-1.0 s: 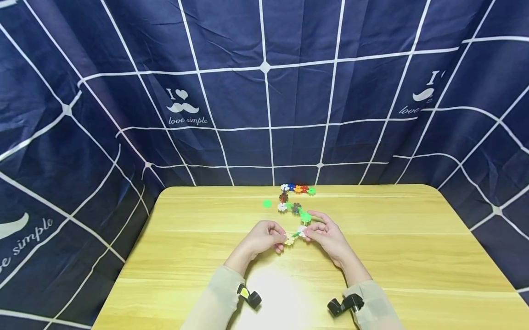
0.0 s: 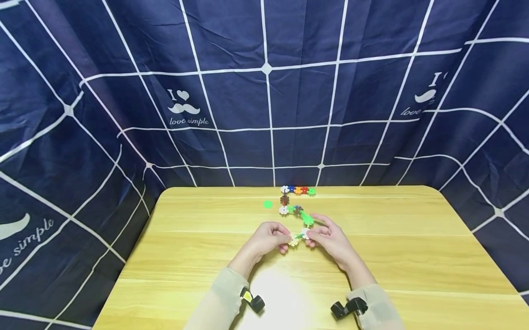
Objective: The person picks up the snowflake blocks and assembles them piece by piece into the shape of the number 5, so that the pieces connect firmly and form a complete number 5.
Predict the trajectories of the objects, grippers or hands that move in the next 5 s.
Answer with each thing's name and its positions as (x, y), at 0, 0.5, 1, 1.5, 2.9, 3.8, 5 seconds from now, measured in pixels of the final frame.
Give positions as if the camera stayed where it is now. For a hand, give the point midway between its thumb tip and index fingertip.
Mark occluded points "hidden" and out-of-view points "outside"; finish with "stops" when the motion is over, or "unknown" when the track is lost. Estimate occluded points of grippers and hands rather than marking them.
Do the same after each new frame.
multicolored snowflake block chain: (298, 211) (302, 214) (302, 213) (308, 212) (315, 209) (301, 208) (299, 208)
yellow snowflake block: (293, 241) (304, 246) (306, 246) (311, 243) (314, 241) (298, 238) (297, 238)
blue snowflake block: (297, 208) (297, 208) (297, 208) (297, 208) (285, 234) (281, 232) (290, 236)
left hand: (299, 240) (310, 246) (308, 244) (284, 224) (293, 236) (288, 235) (296, 240)
right hand: (317, 225) (322, 231) (324, 231) (329, 229) (335, 227) (317, 225) (315, 225)

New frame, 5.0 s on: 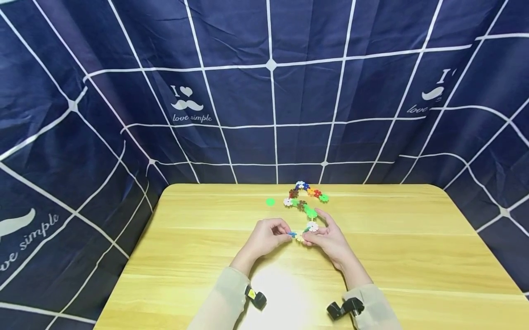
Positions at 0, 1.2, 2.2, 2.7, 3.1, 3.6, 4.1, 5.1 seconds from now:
green snowflake block: (270, 202) (271, 202) (267, 210) (267, 216) (277, 227) (282, 233) stops
left hand: (299, 238) (277, 209) (276, 212) (276, 217) (283, 226) (288, 231) stops

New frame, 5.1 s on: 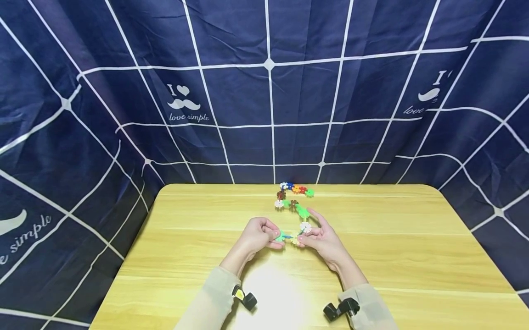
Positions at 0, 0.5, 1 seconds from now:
multicolored snowflake block chain: (294, 205) (291, 210) (288, 217)
yellow snowflake block: (296, 239) (294, 242) (296, 250)
blue snowflake block: (288, 237) (286, 240) (287, 250)
green snowflake block: (280, 237) (278, 241) (280, 252)

